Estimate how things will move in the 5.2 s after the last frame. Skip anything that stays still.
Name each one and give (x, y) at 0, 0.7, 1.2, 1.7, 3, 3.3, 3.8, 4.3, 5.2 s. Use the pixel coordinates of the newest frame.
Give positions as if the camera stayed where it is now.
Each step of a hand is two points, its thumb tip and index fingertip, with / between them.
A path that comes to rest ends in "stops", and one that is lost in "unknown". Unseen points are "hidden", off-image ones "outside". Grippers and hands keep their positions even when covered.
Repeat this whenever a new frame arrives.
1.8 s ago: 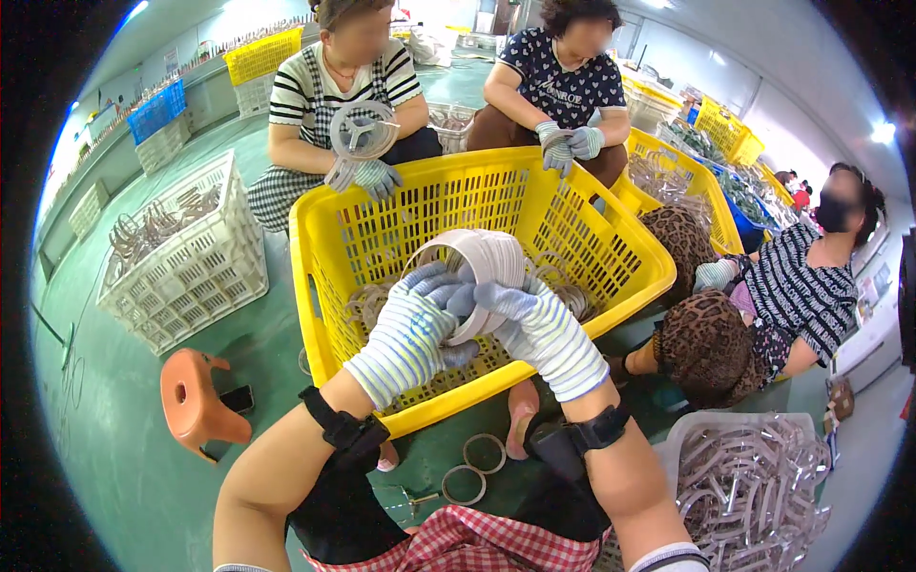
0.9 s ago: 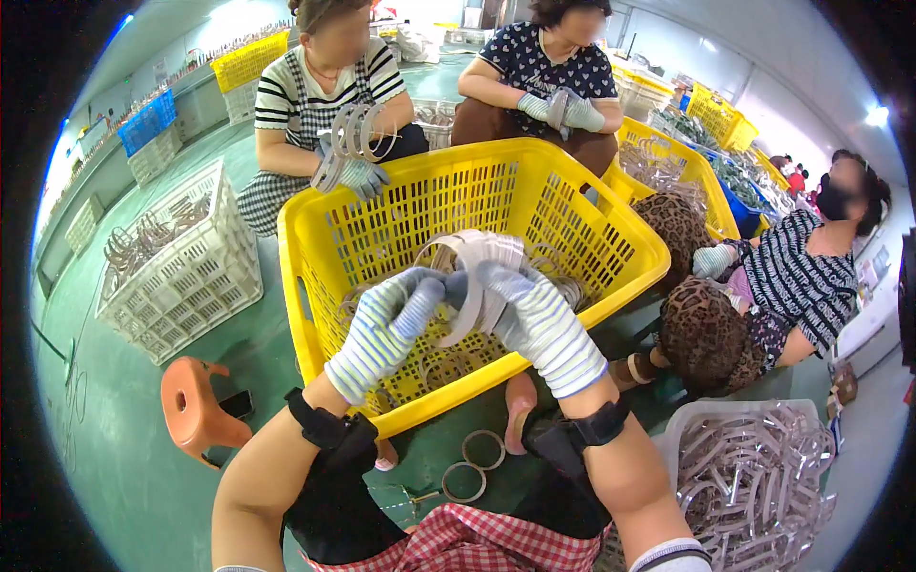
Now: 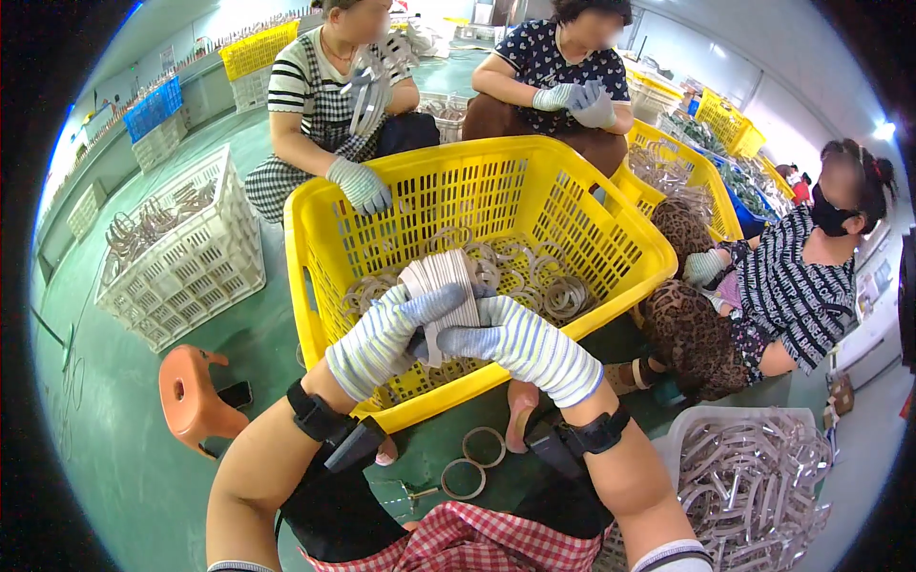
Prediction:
stack of pale plastic rings: (441, 292) (418, 268) (403, 262) (433, 283) (467, 267) (457, 273) (419, 298) (367, 260) (303, 288)
left hand: (461, 291)/(479, 279) (444, 276)/(455, 255) (431, 280)/(437, 258) (472, 351)/(480, 305) (388, 236)/(412, 232) (402, 244)/(422, 239) (453, 324)/(463, 257) (338, 232)/(342, 218) (318, 258)/(315, 238)
right hand: (446, 351)/(429, 339) (463, 296)/(443, 282) (466, 288)/(460, 290) (489, 266)/(456, 255) (506, 264)/(484, 248) (498, 270)/(475, 258) (488, 305)/(461, 315) (427, 159)/(409, 182) (450, 398)/(443, 397)

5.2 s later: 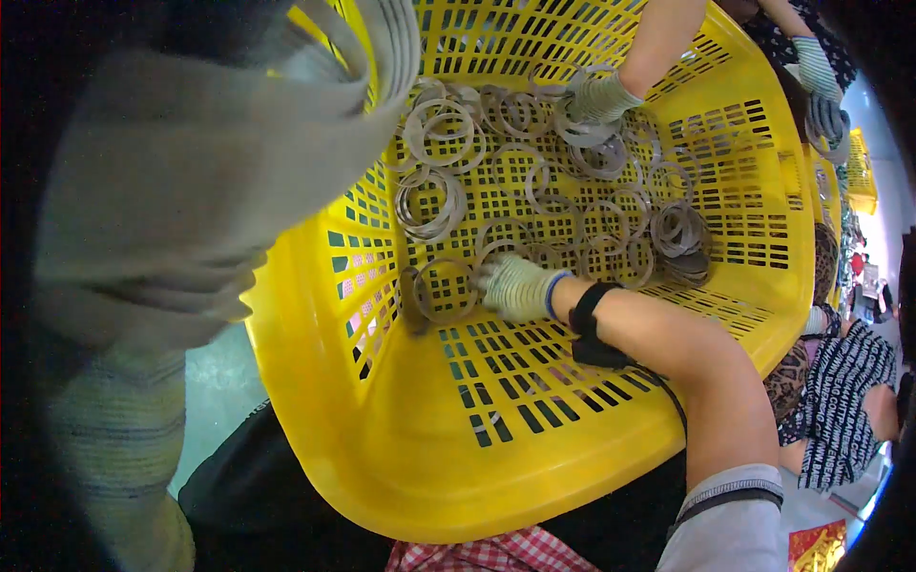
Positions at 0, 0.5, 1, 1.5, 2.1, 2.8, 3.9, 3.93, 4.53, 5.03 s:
stack of pale plastic rings: (229, 172) (181, 169) hidden (712, 569) (710, 537) (723, 547) (711, 547) (711, 547) (707, 544) (705, 539)
single pale plastic ring: (445, 290) (448, 277) (697, 544) outside outside outside outside outside outside outside
left hand: (333, 11)/outside outside unknown
right hand: (499, 310)/(487, 298) (497, 309)/(479, 301) (747, 431)/(726, 349) (712, 549)/(714, 523) (687, 562)/(663, 542) outside outside/(670, 565) outside/(671, 566) outside/(669, 567) (686, 571)/(666, 557)

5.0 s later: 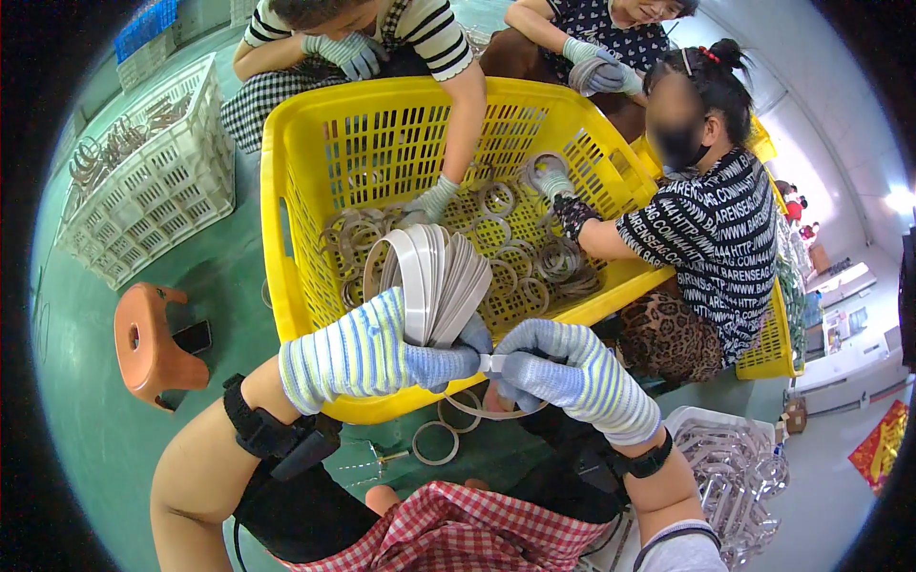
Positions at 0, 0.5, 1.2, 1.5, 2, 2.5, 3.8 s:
stack of pale plastic rings: (429, 282) (433, 288) (405, 261) (387, 235) (381, 230) (356, 225) (366, 259)
single pale plastic ring: (491, 388) (488, 386) (487, 348) (513, 296) (508, 303) (505, 295) (443, 422)
left hand: (472, 371)/(480, 356) (470, 381)/(483, 361) (461, 335)/(457, 317) (440, 284)/(438, 283) (439, 276)/(434, 271) (419, 261)/(420, 253) (397, 307)/(422, 307)
right hand: (504, 362)/(494, 369) (507, 368)/(500, 371) (534, 332)/(524, 329) (597, 285)/(584, 274) (593, 296)/(581, 263) (588, 303)/(585, 249) (484, 299)/(487, 257)

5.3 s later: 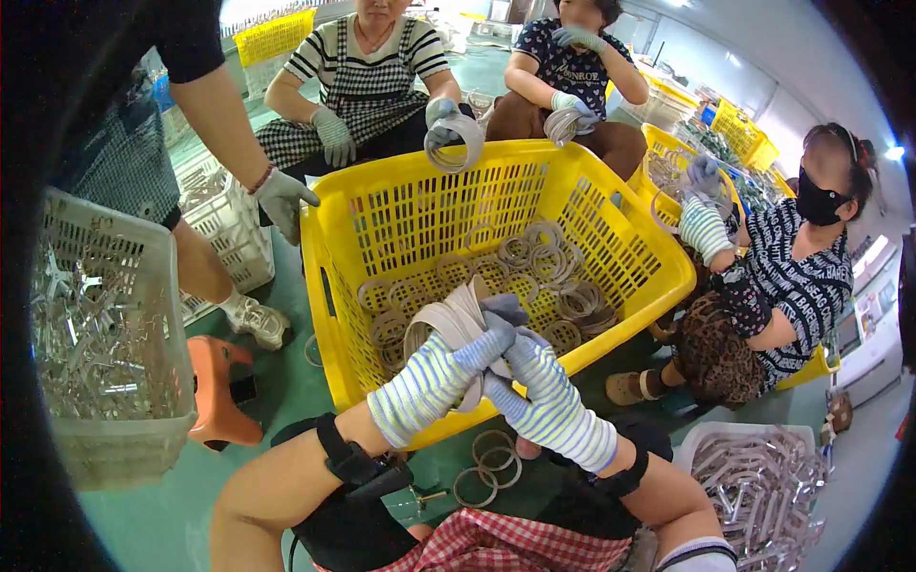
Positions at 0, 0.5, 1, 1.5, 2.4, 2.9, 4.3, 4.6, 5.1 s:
stack of pale plastic rings: (451, 326) (458, 306) (557, 262) (568, 251) (730, 251) (742, 277) (501, 357) (509, 371) (534, 365)
three-pronged metal hanger: hidden hidden hidden hidden (367, 405) (367, 405) (359, 393) (375, 368) (367, 373)
left hand: (506, 332)/(518, 315) (537, 365)/(514, 279) (568, 385)/(557, 287) (505, 459)/(519, 405) (312, 492)/(326, 485) (303, 486)/(319, 483) (363, 368)/(364, 366) (391, 347)/(392, 349) (382, 351)/(382, 354)
right hand: (494, 375)/(490, 331) (472, 409)/(470, 356) (573, 295)/(581, 250) (571, 267)/(576, 235) (695, 272)/(702, 259) (696, 285)/(712, 269) (508, 420)/(520, 400) (514, 432)/(520, 412) (530, 418)/(522, 403)

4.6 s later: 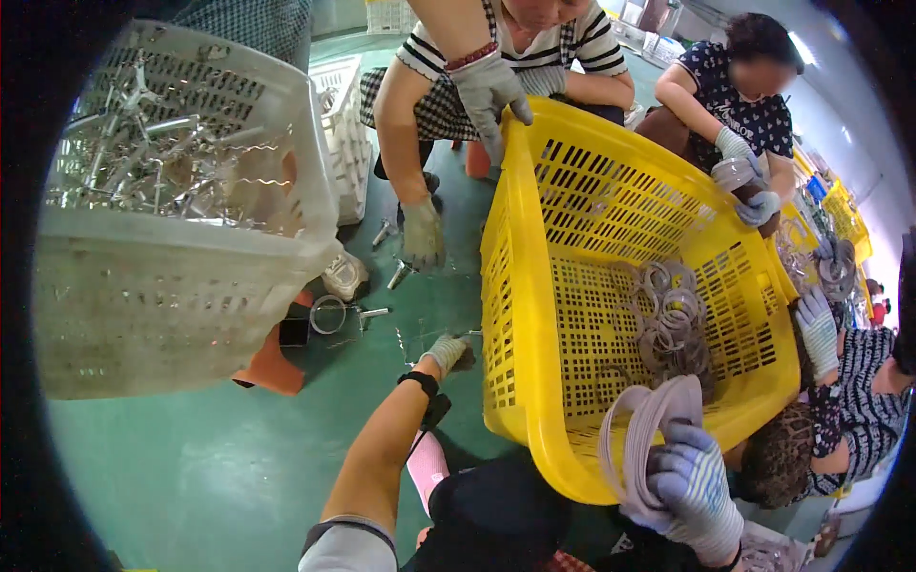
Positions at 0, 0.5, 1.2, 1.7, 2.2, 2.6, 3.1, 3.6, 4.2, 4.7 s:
stack of pale plastic rings: (651, 436) (675, 436) (707, 418) (711, 413) (593, 424) (774, 466) outside outside outside outside
three-pronged metal hanger: (447, 352) (438, 356) (424, 363) (372, 377) (275, 500) outside outside outside outside outside
left hand: (475, 338)/(473, 338) (460, 336)/(458, 338) (427, 358)/(431, 361) (359, 422)/(364, 424) outside outside outside outside outside outside
right hand: (628, 503)/(652, 489) (647, 490)/(651, 476) (655, 483)/(678, 456) (658, 486)/(681, 462) (573, 486)/(580, 466) (776, 495)/(769, 443) outside outside outside outside

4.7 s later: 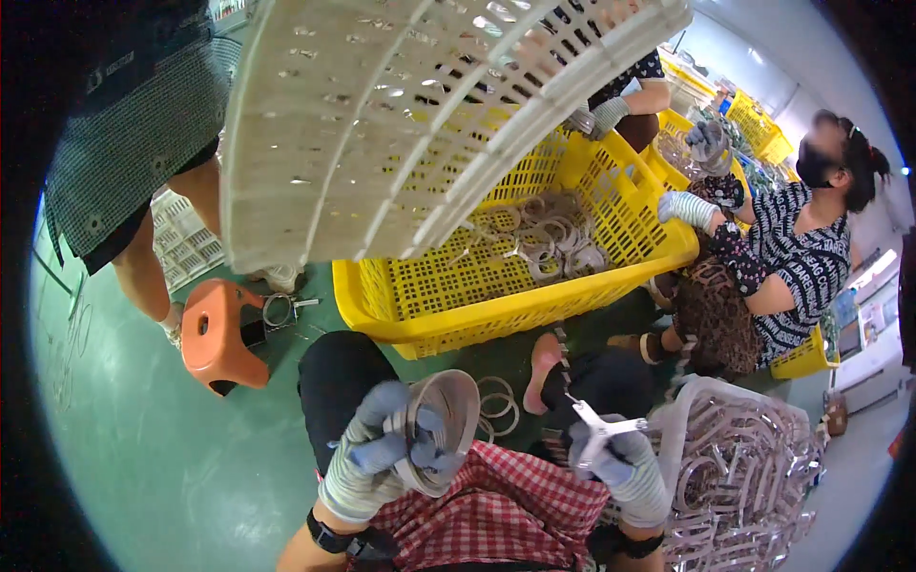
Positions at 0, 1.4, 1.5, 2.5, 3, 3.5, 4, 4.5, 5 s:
stack of pale plastic rings: (437, 426) (441, 419) (438, 417) (454, 377) (450, 416) (449, 412) (468, 429) (428, 401) (392, 339)
three-pronged metal hanger: (598, 429) (549, 413) (546, 412) (547, 440) (572, 417) (619, 433) (574, 460) (570, 449) (631, 377)
single pale plastic ring: hidden hidden hidden hidden hidden hidden (516, 423) (492, 419) (555, 339)
left hand: (407, 432)/(403, 379) (497, 493)/(505, 489) (499, 494)/(504, 486) (449, 440)/(455, 436) (502, 501)/(517, 483) (440, 457)/(443, 423) (508, 494)/(518, 452) (471, 457)/(460, 393) (401, 349)/(386, 275)
right hand: (585, 454)/(579, 430) (551, 424)/(539, 417) (547, 425)/(537, 419) (539, 456)/(523, 458) (574, 423)/(556, 424) (591, 435)/(572, 433) (531, 461)/(508, 437) (521, 448)/(501, 441) (611, 357)/(593, 356)

